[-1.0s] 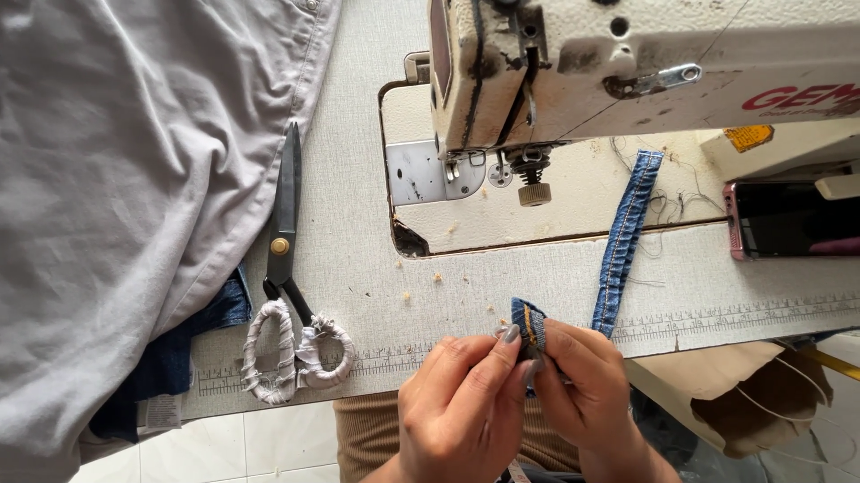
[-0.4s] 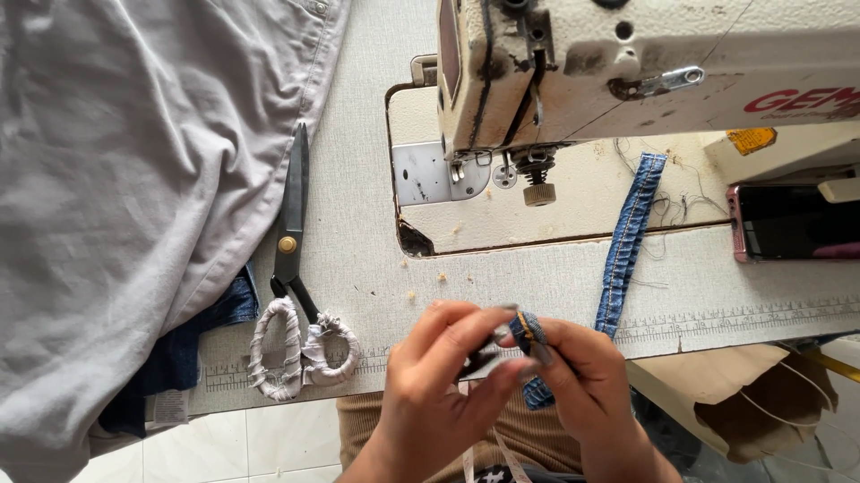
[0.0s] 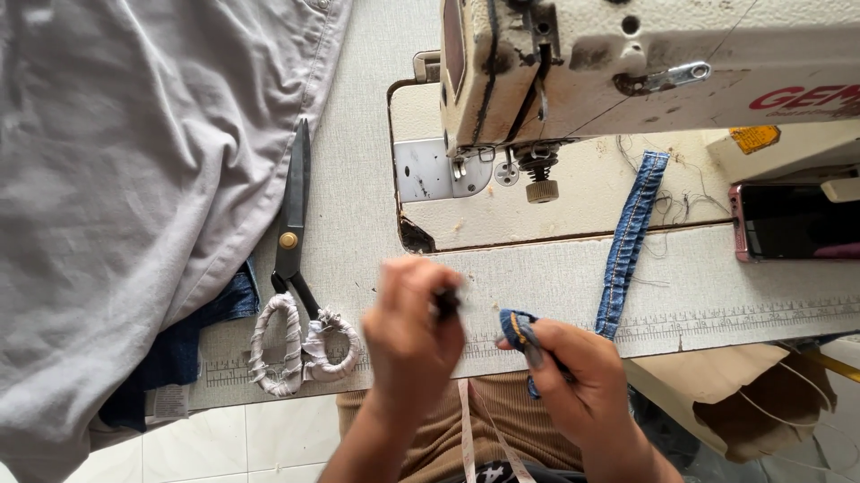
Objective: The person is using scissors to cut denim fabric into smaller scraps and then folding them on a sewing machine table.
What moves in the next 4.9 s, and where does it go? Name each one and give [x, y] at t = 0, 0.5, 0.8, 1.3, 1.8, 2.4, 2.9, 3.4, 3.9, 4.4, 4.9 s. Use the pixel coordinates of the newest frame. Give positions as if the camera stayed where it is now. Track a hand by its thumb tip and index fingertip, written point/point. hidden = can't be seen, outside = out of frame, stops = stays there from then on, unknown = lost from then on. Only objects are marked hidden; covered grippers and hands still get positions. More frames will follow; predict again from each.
blue denim strip with orange stitching: [520, 333] [539, 322] [536, 323] [532, 322] [532, 325] [522, 324] [540, 330] [540, 329] [544, 325] [541, 335] [514, 317]
small black thread snips: [446, 302] [523, 357] [523, 353] [529, 342] [516, 348] [501, 356] [495, 350] [514, 361] [535, 349] [463, 344] [472, 322]
left hand: [447, 288]/[453, 279] [524, 365]/[514, 336] [530, 361]/[512, 338] [527, 352]/[513, 333] [522, 349]/[513, 340] [502, 336]/[512, 325] [504, 359]/[504, 319] [526, 369]/[520, 336] [530, 363]/[528, 335] [513, 355]/[500, 307] [463, 295]/[475, 295]
right hand: [533, 347]/[510, 343] [545, 339]/[523, 323] [541, 342]/[525, 337] [534, 343]/[549, 359] [538, 349]/[520, 342] [528, 352]/[512, 352] [547, 351]/[526, 341] [546, 354]/[534, 351] [538, 357]/[548, 369] [544, 361]/[520, 364] [541, 349]/[515, 345]

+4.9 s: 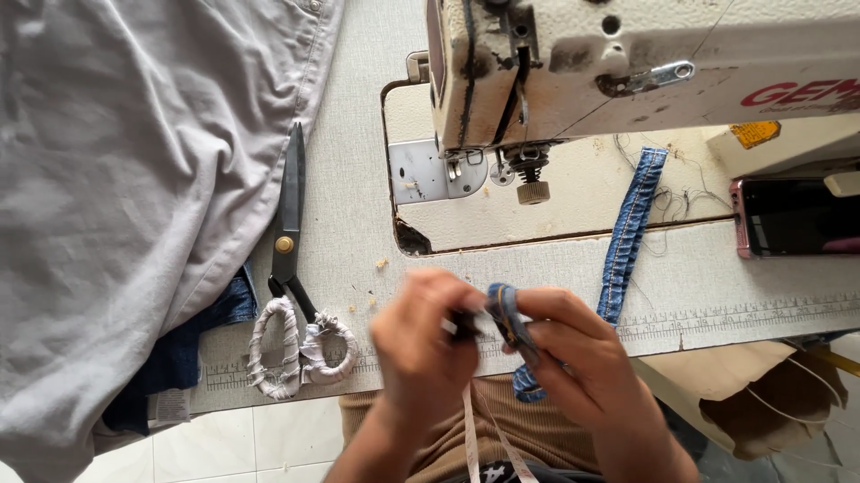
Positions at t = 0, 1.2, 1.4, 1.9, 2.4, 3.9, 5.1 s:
blue denim strip with orange stitching: [508, 318] [522, 296] [524, 294] [528, 294] [522, 296] [504, 284] [507, 279]
small black thread snips: [464, 323] [512, 333] [511, 331] [497, 329] [484, 326] [496, 311] [504, 307]
left hand: [455, 297]/[467, 296] [520, 337]/[504, 317] [518, 335]/[504, 317] [514, 327]/[509, 315] [507, 327]/[496, 309] [500, 315]/[489, 293] [505, 311]/[497, 291]
right hand: [535, 349]/[510, 346] [538, 321]/[523, 321] [538, 320]/[529, 327] [533, 328]/[522, 324] [534, 323]/[510, 324] [521, 299]/[498, 292] [522, 300]/[506, 309]

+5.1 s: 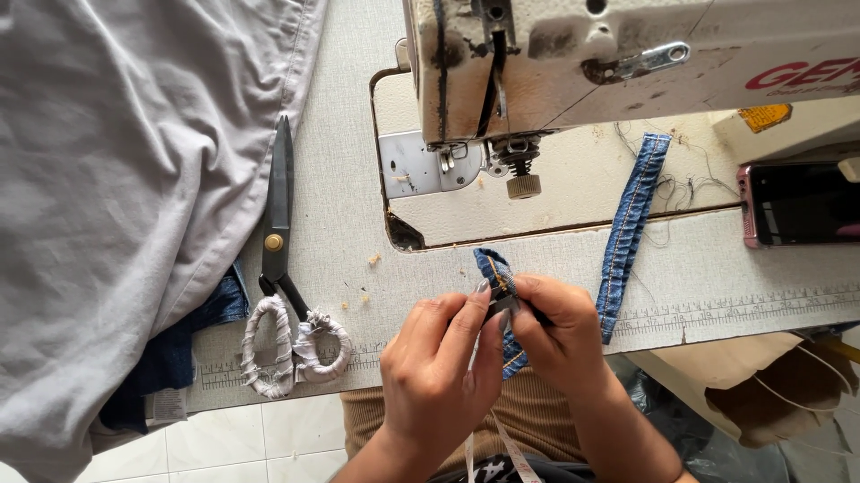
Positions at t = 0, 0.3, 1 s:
small black thread snips: [493, 309] [483, 305] [462, 297]
left hand: [494, 313]/[486, 292] [494, 301]/[491, 289] [468, 290]/[479, 277]
right hand: [515, 298]/[499, 308] [512, 301]/[488, 290] [508, 308]/[488, 309]

